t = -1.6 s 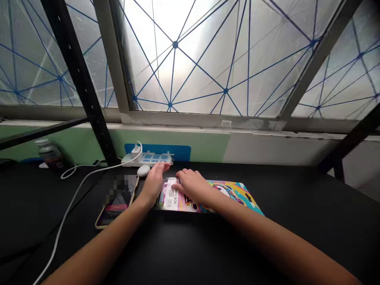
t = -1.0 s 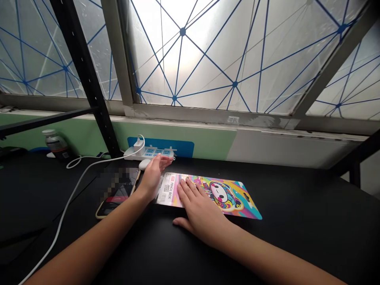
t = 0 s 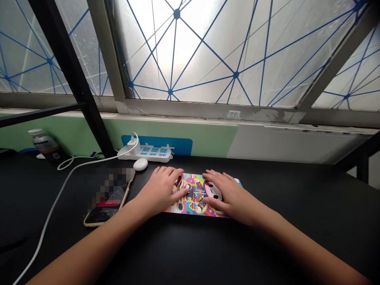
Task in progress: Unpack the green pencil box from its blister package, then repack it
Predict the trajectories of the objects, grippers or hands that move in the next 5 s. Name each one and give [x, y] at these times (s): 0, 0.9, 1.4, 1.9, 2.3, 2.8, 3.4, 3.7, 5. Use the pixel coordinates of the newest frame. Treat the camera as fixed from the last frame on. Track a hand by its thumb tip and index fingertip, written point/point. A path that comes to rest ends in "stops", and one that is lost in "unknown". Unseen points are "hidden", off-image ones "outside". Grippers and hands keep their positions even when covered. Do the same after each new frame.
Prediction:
colorful cartoon backing card: [199, 195] [193, 189] [195, 191] [195, 193] [196, 188] [199, 185] [197, 182] [196, 181] [203, 184]
clear plastic blister tray: hidden [191, 188] [195, 188] [196, 189] [196, 187] [197, 187] [196, 186] [195, 192] [158, 173]
left hand: [187, 189]/[184, 174] [197, 205]/[191, 191] [186, 199]/[182, 174] [184, 200]/[185, 174] [185, 199]/[189, 171] [187, 186]/[184, 160] [187, 189]/[181, 162] [182, 192]/[183, 185] [192, 201]/[184, 173]
right hand: [203, 200]/[202, 176] [206, 202]/[202, 203] [204, 206]/[206, 204] [208, 199]/[207, 175] [208, 197]/[209, 173] [209, 189]/[210, 175] [217, 182]/[213, 174] [209, 195]/[203, 186] [223, 212]/[212, 190]

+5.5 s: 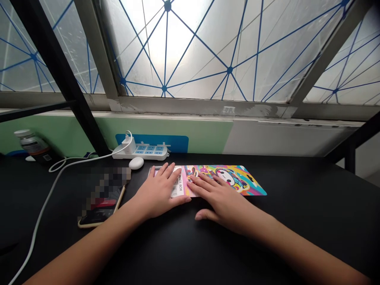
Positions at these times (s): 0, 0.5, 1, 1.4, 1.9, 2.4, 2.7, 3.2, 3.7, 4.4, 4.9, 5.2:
green pencil box with cartoon lids: hidden [183, 185] [187, 183] [177, 178] [172, 173] [172, 172] [178, 171] [177, 170] [177, 171] [172, 174] [175, 172] [181, 175]
colorful cartoon backing card: [211, 180] [233, 184] [249, 186] [226, 171] [235, 175] [242, 175] [204, 219] [187, 205] [187, 203] [190, 213] stops
clear plastic blister tray: [154, 171] [183, 184] [189, 184] [179, 178] [175, 174] [176, 173] [182, 171] [180, 170] [178, 171] [176, 174] [176, 172] [182, 175]
left hand: [190, 198]/[182, 171] [193, 202]/[184, 173] [190, 200]/[182, 171] [184, 190]/[182, 171] [174, 179]/[173, 170] [167, 175]/[170, 168] [175, 170]/[175, 170] [184, 172]/[175, 173] [173, 182]/[177, 168] [174, 184]/[174, 168] [178, 185]/[176, 167] [185, 190]/[182, 170]
right hand: [195, 219]/[187, 185] [196, 213]/[190, 182] [213, 192]/[214, 188] [199, 193]/[194, 172] [211, 181]/[199, 173] [224, 178]/[203, 167] [162, 260]/[148, 232] [155, 224]/[147, 207] [154, 231]/[152, 217] [178, 183]/[180, 189] [195, 172]/[197, 170] [200, 180]/[198, 166]

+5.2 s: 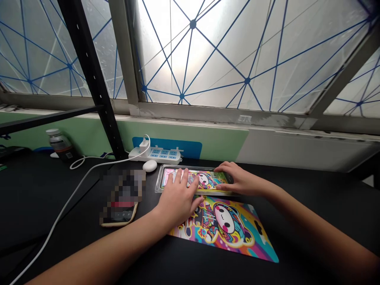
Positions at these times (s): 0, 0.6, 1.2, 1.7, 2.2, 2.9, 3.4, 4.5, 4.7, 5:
green pencil box with cartoon lids: [198, 180] [200, 182] [204, 174] [207, 232] [210, 222] [223, 230] [222, 225] [214, 228] [212, 224] [212, 221]
clear plastic blister tray: [199, 181] [204, 184] stops
left hand: [202, 197]/[199, 176] [198, 189]/[195, 172] [187, 179]/[189, 171] [174, 241]/[191, 223] [171, 238]/[174, 196] [175, 242]/[168, 186] [177, 245]/[178, 206] [176, 243]/[168, 187] [175, 237]/[168, 187] [176, 236]/[169, 188]
right hand: [218, 188]/[214, 173] [219, 192]/[218, 174] [228, 178]/[222, 169] [262, 247]/[244, 233] [246, 239]/[236, 207] [265, 208]/[251, 208] [259, 236]/[251, 216] [213, 220]/[213, 209] [208, 210]/[210, 204] [210, 208]/[211, 205]

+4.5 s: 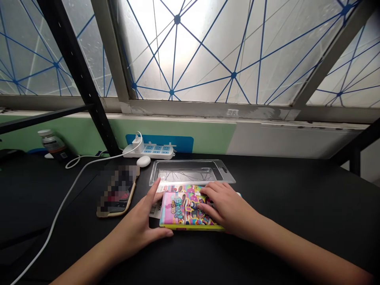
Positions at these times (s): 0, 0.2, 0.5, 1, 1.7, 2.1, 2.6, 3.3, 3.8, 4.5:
green pencil box with cartoon lids: [199, 211] [198, 208] [199, 206] [199, 205] [197, 205] [203, 206] [200, 200] [191, 161] [189, 171] [189, 169]
colorful cartoon backing card: [199, 202] [199, 202] [199, 202] [199, 202] [199, 202] [199, 202] [199, 202] [199, 202] [199, 202] [216, 203]
clear plastic blister tray: [191, 173] [191, 173] [191, 173] [191, 173] [191, 173] [191, 173] [191, 173] [191, 173] [191, 173] [196, 167]
left hand: [166, 226]/[158, 179] [165, 222]/[158, 178] [166, 221]/[159, 179] [166, 221]/[159, 178] [160, 209]/[166, 188] [165, 218]/[163, 185] [154, 209]/[158, 182] [172, 165]/[161, 149] [179, 174]/[176, 162] [207, 171]/[199, 161]
right hand: [199, 205]/[201, 196] [195, 197]/[198, 192] [197, 195]/[199, 192] [200, 191]/[200, 193] [225, 227]/[220, 220] [253, 244]/[238, 186] [239, 210]/[232, 189] [219, 169]/[218, 154] [217, 179]/[213, 167] [216, 239]/[200, 197]

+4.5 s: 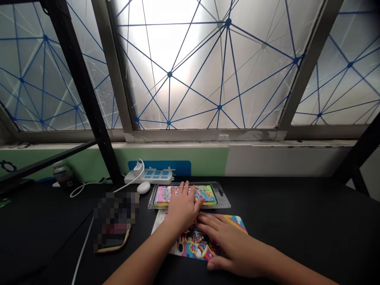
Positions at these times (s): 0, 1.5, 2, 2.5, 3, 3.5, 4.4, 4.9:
green pencil box with cartoon lids: [185, 195] [177, 198] [177, 205] [178, 205] [178, 205] [172, 206] [177, 211] [186, 207]
colorful cartoon backing card: [199, 235] [230, 242] [243, 219] [245, 208] [254, 207] [236, 213] [220, 210] [205, 209]
clear plastic blister tray: [188, 196] [180, 202] [179, 210] [180, 210] [180, 209] [178, 211] [172, 218] [184, 213]
left hand: [202, 197]/[195, 186] [192, 197]/[189, 193] [197, 202]/[191, 199] [198, 204]/[194, 196] [198, 204]/[195, 196] [205, 201]/[202, 195] [168, 174]/[180, 182] [192, 199]/[186, 195]
right hand: [210, 276]/[195, 226] [224, 209]/[230, 214] [225, 197]/[223, 195] [221, 194]/[223, 196] [228, 193]/[230, 195] [215, 194]/[217, 198] [199, 205]/[201, 196] [210, 199]/[214, 196]

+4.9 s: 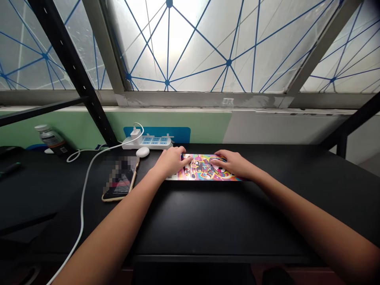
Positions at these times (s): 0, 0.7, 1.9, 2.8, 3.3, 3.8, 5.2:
green pencil box with cartoon lids: [188, 166] [200, 162] [201, 161] hidden hidden [193, 163] [189, 157]
colorful cartoon backing card: [205, 168] [201, 167] [200, 156] [203, 163] [221, 163] [244, 164] [194, 183]
clear plastic blister tray: [186, 168] [201, 163] [201, 162] [177, 162] [164, 161] [194, 163] [192, 157]
left hand: [193, 159]/[187, 156] [203, 169]/[194, 158] [197, 167]/[195, 156] [203, 173]/[192, 153] [201, 165]/[191, 150] [200, 165]/[189, 152] [183, 154]/[183, 151]
right hand: [210, 160]/[213, 158] [215, 172]/[214, 171] [214, 166]/[213, 159] [212, 185]/[204, 168] [200, 187]/[195, 164] [211, 180]/[207, 159] [159, 203]/[159, 186]

